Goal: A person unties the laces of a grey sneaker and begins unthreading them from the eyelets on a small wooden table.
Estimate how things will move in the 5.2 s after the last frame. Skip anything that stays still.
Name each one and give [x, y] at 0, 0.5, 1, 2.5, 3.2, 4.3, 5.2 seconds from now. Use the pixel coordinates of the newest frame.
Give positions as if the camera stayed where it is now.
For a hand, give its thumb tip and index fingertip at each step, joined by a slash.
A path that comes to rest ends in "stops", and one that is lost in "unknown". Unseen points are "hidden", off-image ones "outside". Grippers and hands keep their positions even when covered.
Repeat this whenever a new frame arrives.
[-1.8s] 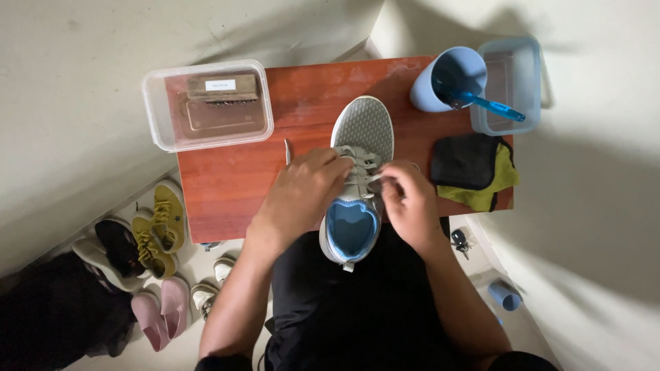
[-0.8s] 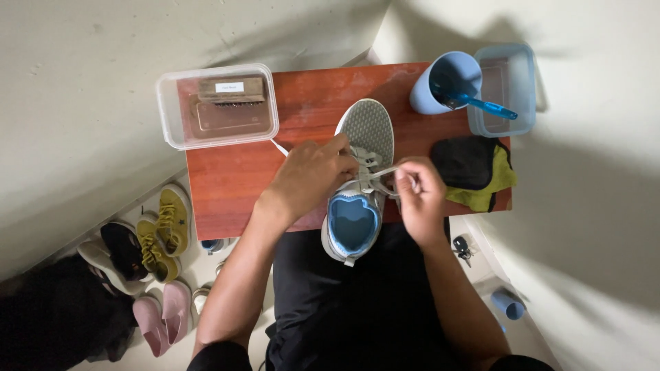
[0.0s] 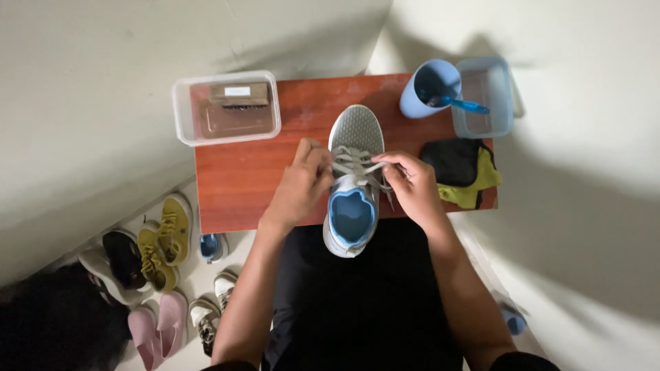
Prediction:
left hand: [330, 172]/[329, 165] [333, 175]/[345, 166] [338, 176]/[340, 173] [319, 169]/[321, 162] [339, 182]/[344, 174] [347, 177]/[346, 177] [345, 182]/[348, 173]
right hand: [383, 166]/[377, 162] [391, 165]/[395, 140] [373, 183]/[373, 169] [410, 156]/[411, 155] [398, 168]/[398, 167] [369, 199]/[376, 185] [375, 196]/[379, 191]

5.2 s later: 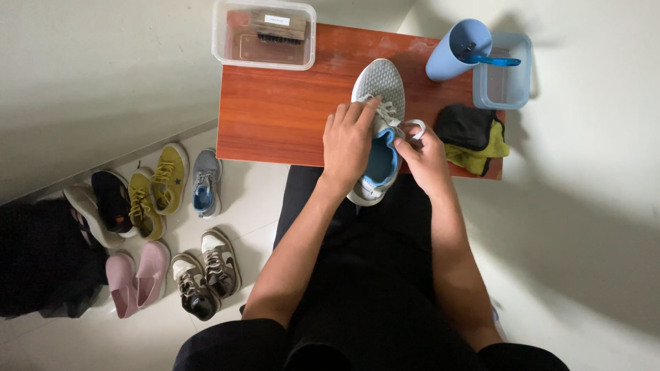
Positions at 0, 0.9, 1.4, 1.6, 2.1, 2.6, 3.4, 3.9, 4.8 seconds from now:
left hand: [371, 117]/[376, 105] [353, 109]/[355, 105] [336, 111]/[322, 100] [360, 113]/[363, 95] [381, 114]/[376, 114] [340, 98]/[347, 98] [376, 116]/[376, 116] [361, 111]/[363, 106] [371, 120]/[360, 114]

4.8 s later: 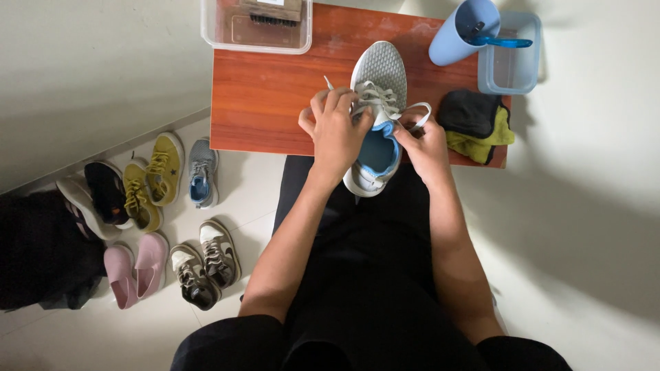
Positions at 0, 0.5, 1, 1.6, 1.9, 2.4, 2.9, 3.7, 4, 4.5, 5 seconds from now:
light grey shoelace: [383, 103] [382, 103] [382, 102] [380, 100] [378, 100] [379, 97] [377, 100] [391, 87] [410, 79] [417, 72] [418, 82]
left hand: [370, 110]/[359, 103] [367, 113]/[358, 109] [355, 106]/[354, 103] [362, 107]/[358, 104] [350, 101]/[345, 96] [361, 114]/[343, 118] [344, 117]/[340, 119] [319, 61]/[325, 68] [392, 76]/[403, 58] [411, 77]/[432, 64] [404, 93]/[418, 64]
right hand: [390, 127]/[394, 121] [390, 127]/[395, 121] [389, 127]/[395, 122] [395, 126]/[398, 121] [442, 114]/[439, 113] [415, 120]/[430, 112] [415, 124]/[413, 119] [476, 89]/[475, 94] [443, 71]/[433, 57] [434, 65]/[450, 55] [445, 77]/[453, 68]

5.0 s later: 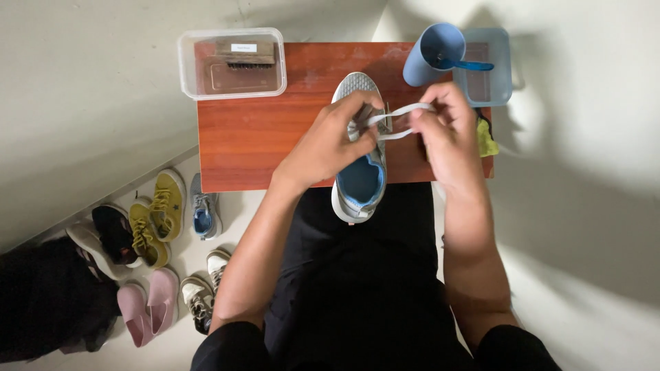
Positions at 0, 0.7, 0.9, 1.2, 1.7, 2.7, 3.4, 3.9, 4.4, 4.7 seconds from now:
light grey shoelace: [388, 121] [383, 102] [387, 99] [391, 104] [382, 116] [382, 114] [374, 127] [369, 128] stops
left hand: [374, 134]/[383, 108] [384, 103]/[381, 85] [388, 107]/[388, 88] [340, 83]/[345, 80] [388, 132]/[389, 124] [375, 130]/[379, 136] [374, 137]/[383, 132] [375, 147]/[376, 129] [373, 135]/[376, 123] [375, 140]/[377, 125]
right hand: [414, 112]/[420, 104] [392, 114]/[404, 101] [367, 126]/[369, 103] [378, 110]/[367, 127] [368, 118]/[359, 107] [408, 98]/[405, 101] [377, 140]/[370, 139] [369, 132]/[372, 130] [368, 138]/[369, 123] [372, 129]/[369, 125]

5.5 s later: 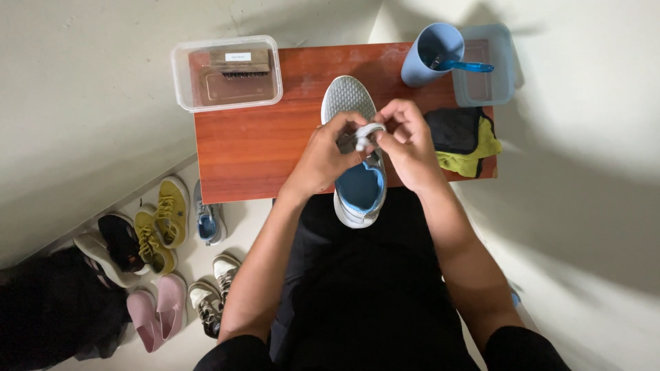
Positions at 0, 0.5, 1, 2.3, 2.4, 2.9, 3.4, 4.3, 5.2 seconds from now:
light grey shoelace: [367, 134] [366, 128] [370, 120] [356, 131] [355, 130] [353, 130] [359, 131] [362, 128] [359, 124]
left hand: [372, 155]/[370, 123] [369, 150]/[370, 128] [368, 140]/[366, 133] [366, 143]/[362, 143] [368, 143]/[365, 142] [372, 146]/[369, 148] [366, 148]/[362, 129] [363, 135]/[367, 111] [373, 136]/[372, 104]
right hand: [371, 133]/[377, 112] [379, 114]/[373, 105] [386, 100]/[393, 98] [360, 130]/[358, 125] [360, 136]/[354, 119] [357, 141]/[352, 127] [371, 126]/[363, 121] [370, 136]/[385, 118] [373, 118]/[361, 120]

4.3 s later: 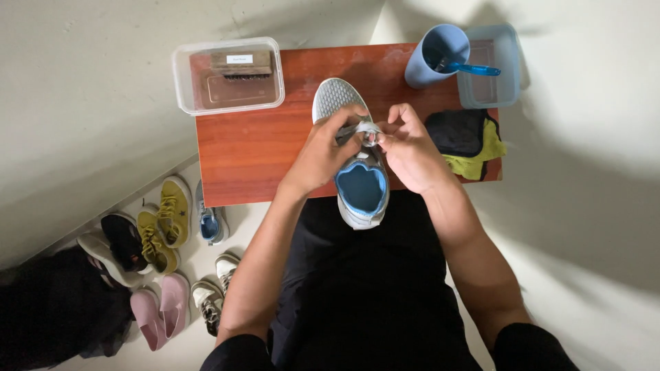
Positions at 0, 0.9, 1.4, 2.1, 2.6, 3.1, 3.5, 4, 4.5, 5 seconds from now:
grey sneaker with blue lining: [353, 154] [353, 154] [353, 154] [356, 149] [358, 147] [358, 148] [360, 147] [360, 148] [362, 146] [372, 140]
light grey shoelace: [366, 132] [363, 127] [384, 119] [361, 128] [368, 122] [364, 154] [361, 128] stops
left hand: [367, 140]/[371, 116] [377, 141]/[376, 108] [375, 135]/[377, 132] [345, 179]/[334, 151] [345, 164]/[335, 147] [349, 157]/[334, 153] [353, 159]/[339, 150] [347, 161]/[336, 141] [351, 160]/[338, 136] [351, 156]/[347, 133]
right hand: [374, 140]/[390, 122] [377, 123]/[365, 124] [408, 107]/[408, 108] [370, 176]/[391, 160] [383, 134]/[387, 122] [369, 171]/[373, 161] [371, 169]/[387, 155] [373, 167]/[381, 149] [370, 163]/[379, 150] [388, 153]/[397, 151]

